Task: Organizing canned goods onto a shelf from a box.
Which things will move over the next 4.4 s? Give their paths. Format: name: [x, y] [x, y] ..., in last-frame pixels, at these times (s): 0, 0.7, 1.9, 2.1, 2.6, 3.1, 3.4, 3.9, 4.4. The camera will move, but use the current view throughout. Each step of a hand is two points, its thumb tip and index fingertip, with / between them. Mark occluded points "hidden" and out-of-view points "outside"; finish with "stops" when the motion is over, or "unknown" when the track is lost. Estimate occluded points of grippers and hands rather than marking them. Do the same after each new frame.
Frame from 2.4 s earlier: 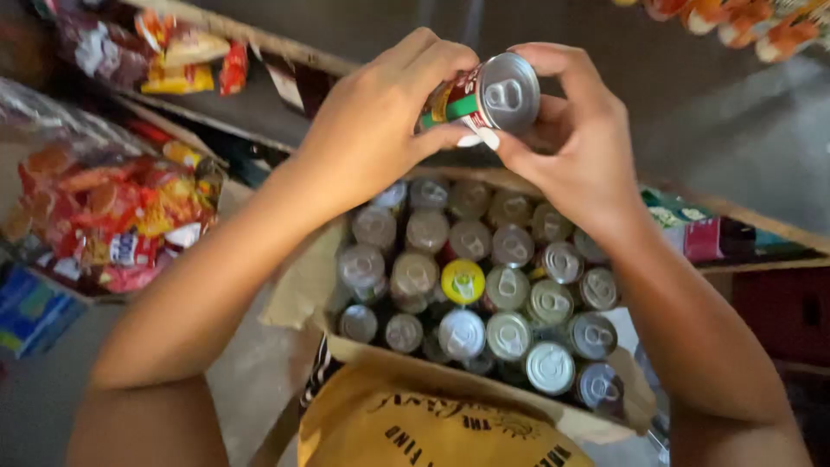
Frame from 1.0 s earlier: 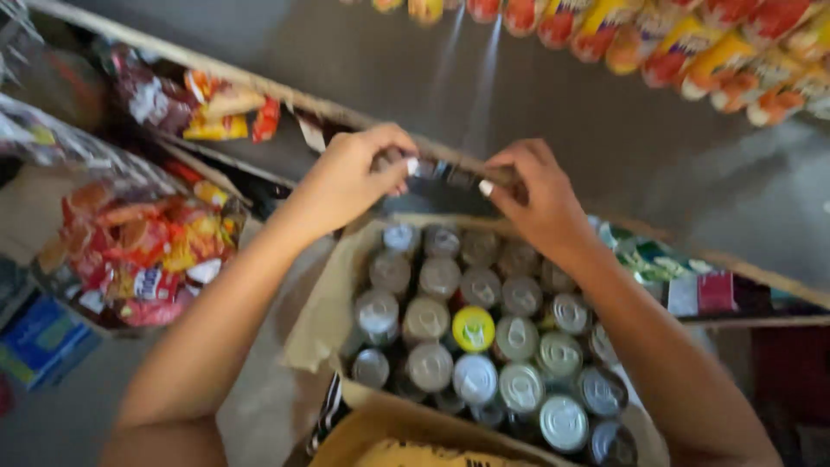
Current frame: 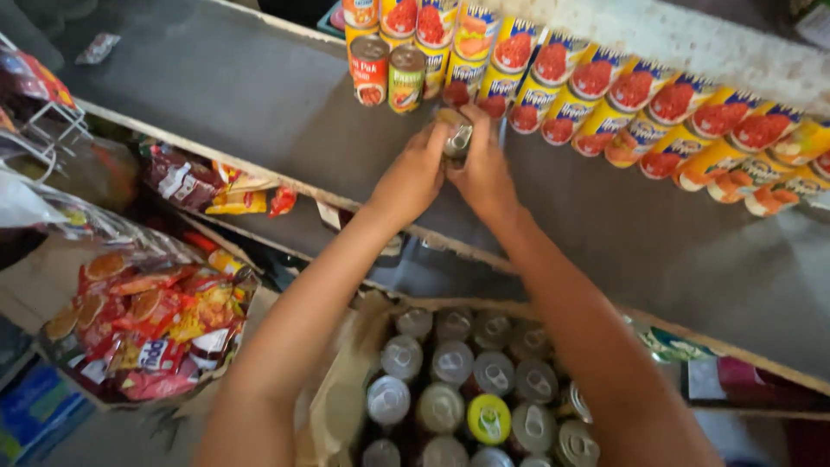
yellow and red can: [455, 136] [422, 374] outside stops
cardboard box of cans: [467, 389] [467, 389] [467, 389] [489, 463] [486, 459] [491, 464] outside stops
red Uni-Pak squid can: [370, 71] [370, 71] [370, 71] [370, 71] [370, 71] [370, 71] [370, 71] [379, 71] [393, 124]
green Fresca can: [406, 80] [406, 80] [406, 80] [406, 80] [406, 80] [406, 80] [406, 80] [415, 88] [438, 142]
left hand: [441, 162]/[451, 130] [403, 431]/[385, 383] [399, 362]/[404, 315] [422, 339]/[419, 328] [408, 370]/[415, 362] [420, 344]/[421, 332] [400, 231]/[409, 202] [381, 103]/[374, 61] [400, 144]/[383, 116]
right hand: [444, 156]/[465, 109] [431, 414]/[419, 352] [474, 359]/[478, 319] [485, 353]/[484, 327] [495, 384]/[492, 373] [483, 349]/[487, 339] [470, 272]/[463, 245] [419, 122]/[424, 62] [433, 161]/[452, 120]

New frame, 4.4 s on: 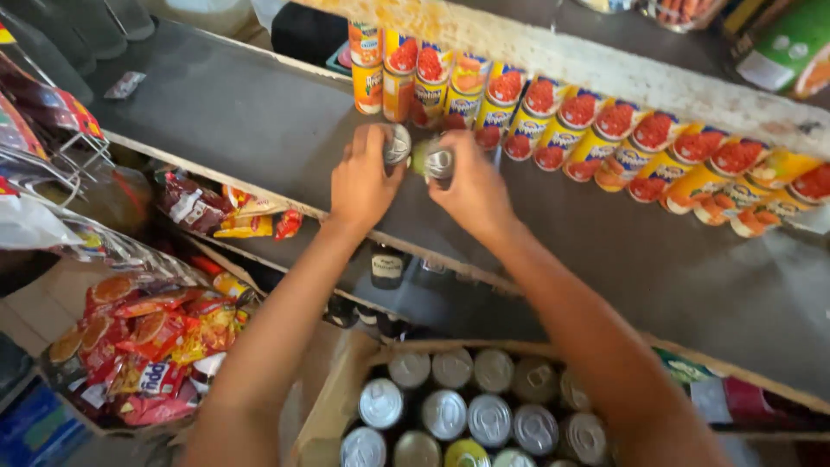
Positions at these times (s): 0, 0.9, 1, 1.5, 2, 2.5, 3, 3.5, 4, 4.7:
red Uni-Pak squid can: [393, 147] [454, 441] [452, 454] outside outside outside outside outside outside outside
green Fresca can: [434, 162] [521, 446] [516, 457] outside outside outside outside outside outside outside
left hand: [400, 164]/[384, 139] outside/[456, 386] outside/[452, 400] outside/[459, 442] unknown
right hand: [431, 179]/[448, 142] outside/[523, 415] outside/[521, 424] outside/[509, 466] outside outside outside outside outside outside

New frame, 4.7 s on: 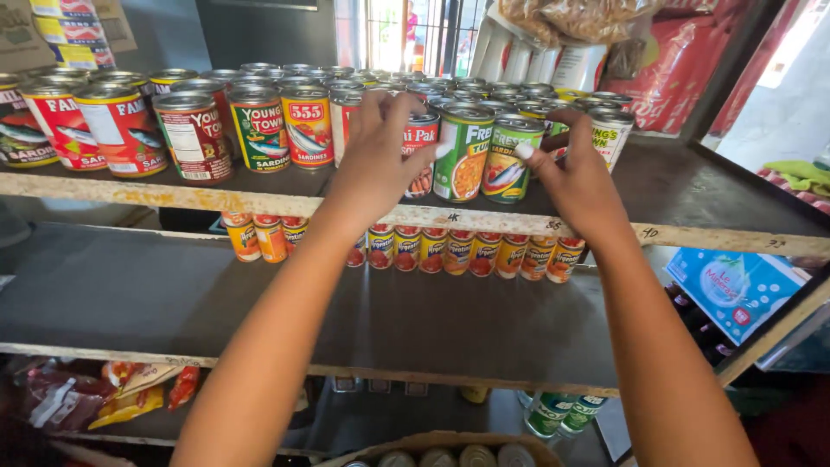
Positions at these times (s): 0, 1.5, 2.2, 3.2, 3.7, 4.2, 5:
red Uni-Pak squid can: [415, 153] [373, 157] [425, 325] [432, 323] [428, 308] [418, 274] [413, 267]
green Fresca can: [511, 158] [595, 132] [479, 326] [467, 327] [460, 312] [446, 275] [442, 267]
left hand: [441, 145]/[418, 106] [420, 188]/[326, 139] [434, 343]/[417, 300] [438, 345]/[423, 318] [435, 332]/[415, 307] [424, 297]/[407, 273] [415, 289]/[413, 279]
right hand: [523, 155]/[556, 122] [555, 164]/[636, 125] [471, 345]/[492, 316] [462, 349]/[476, 318] [455, 334]/[470, 299] [440, 297]/[453, 259] [442, 290]/[455, 287]

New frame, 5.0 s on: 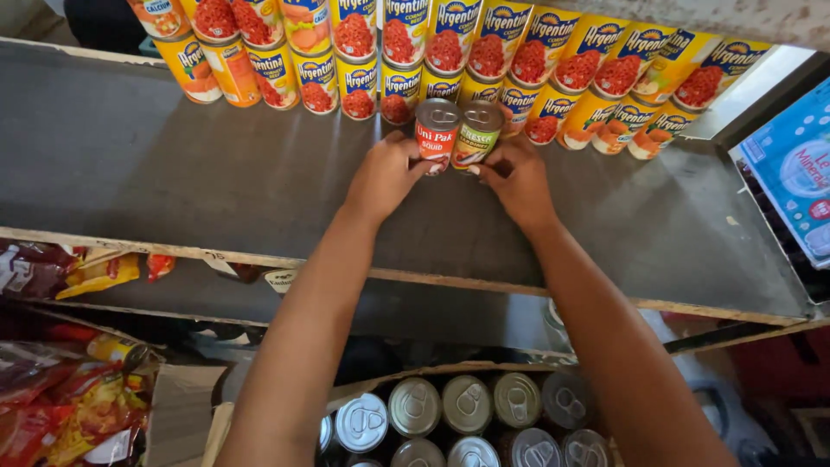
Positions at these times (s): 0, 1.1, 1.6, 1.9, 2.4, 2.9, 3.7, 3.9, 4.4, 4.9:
red Uni-Pak squid can: [436, 134] [427, 123] [423, 122] [428, 122] [424, 121] [423, 116] [422, 108] [421, 110] [424, 117] [424, 117]
green Fresca can: [477, 136] [467, 126] [466, 127] [470, 127] [470, 126] [463, 124] [465, 114] [463, 119] stops
left hand: [436, 167]/[434, 152] [436, 172]/[432, 122] [427, 180]/[440, 140] [421, 178]/[444, 139] [410, 174]/[437, 142] [409, 176]/[435, 140] [406, 168]/[435, 132] [411, 167]/[438, 123] outside outside
right hand: [473, 170]/[491, 167] [467, 181]/[475, 149] [469, 176]/[475, 144] [460, 185]/[449, 145] [462, 186]/[455, 149] [462, 188]/[451, 148] [462, 182]/[444, 141] [454, 190]/[455, 132] [713, 58]/outside outside

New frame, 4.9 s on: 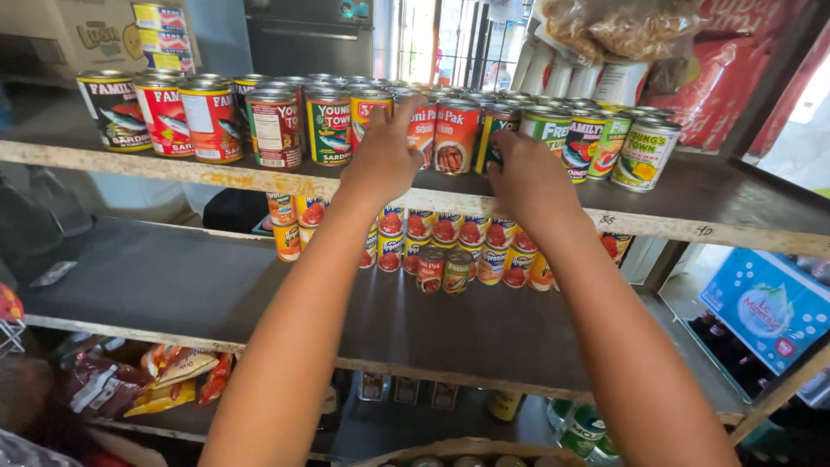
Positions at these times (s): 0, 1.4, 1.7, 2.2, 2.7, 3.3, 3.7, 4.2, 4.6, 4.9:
red Uni-Pak squid can: [416, 132] [438, 333] [448, 326] [440, 306] [412, 291] [409, 272] stops
red Uni-Pak squid can: [455, 137] [505, 342] [504, 336] [490, 306] [488, 292] [491, 281] stops
left hand: [415, 156]/[419, 97] [445, 344]/[431, 308] [458, 342]/[434, 309] [446, 322]/[427, 297] [418, 307]/[399, 283] [416, 292]/[402, 264] [410, 295]/[396, 269] [408, 290]/[397, 284] [406, 289]/[396, 283] [404, 283]/[397, 279]
right hand: [492, 167]/[493, 143] [506, 350]/[516, 316] [495, 355]/[513, 329] [486, 322]/[505, 292] [485, 306]/[500, 285] [484, 301]/[505, 280] [486, 303]/[508, 289] [490, 304]/[500, 299] stops

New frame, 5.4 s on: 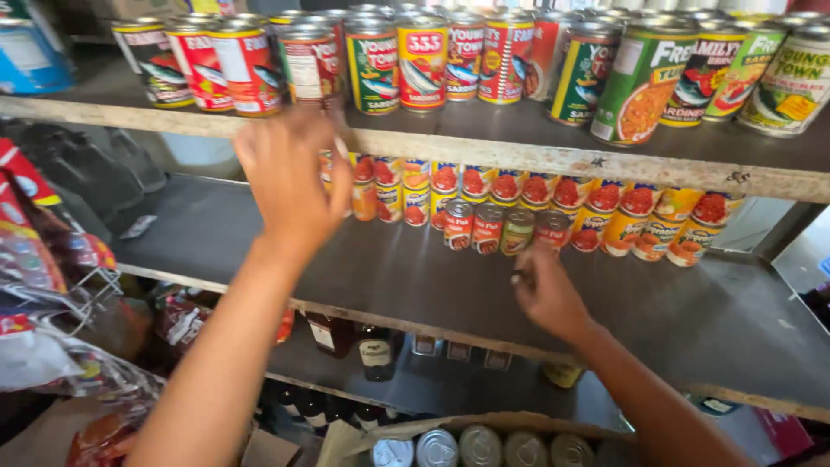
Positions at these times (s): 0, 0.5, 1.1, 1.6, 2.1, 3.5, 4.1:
maroon Young's Town can: [310, 65] [315, 61] [410, 138] [489, 291] [486, 294] [588, 272] [592, 277]
yellow and red 555 sardines can: [421, 62] [421, 65] [527, 130] [593, 321] [588, 312] [620, 267] [621, 264]
left hand: [340, 151]/[329, 126] [339, 91]/[299, 26] [419, 191]/[344, 139] [491, 308]/[477, 255] [490, 320]/[472, 294] [593, 296]/[572, 240] [607, 304]/[588, 246]
right hand: [518, 279]/[523, 265] [435, 77]/[440, 19] [502, 164]/[579, 134] [588, 330]/[613, 293] [574, 332]/[602, 315] [601, 288]/[631, 253] [604, 287]/[638, 248]

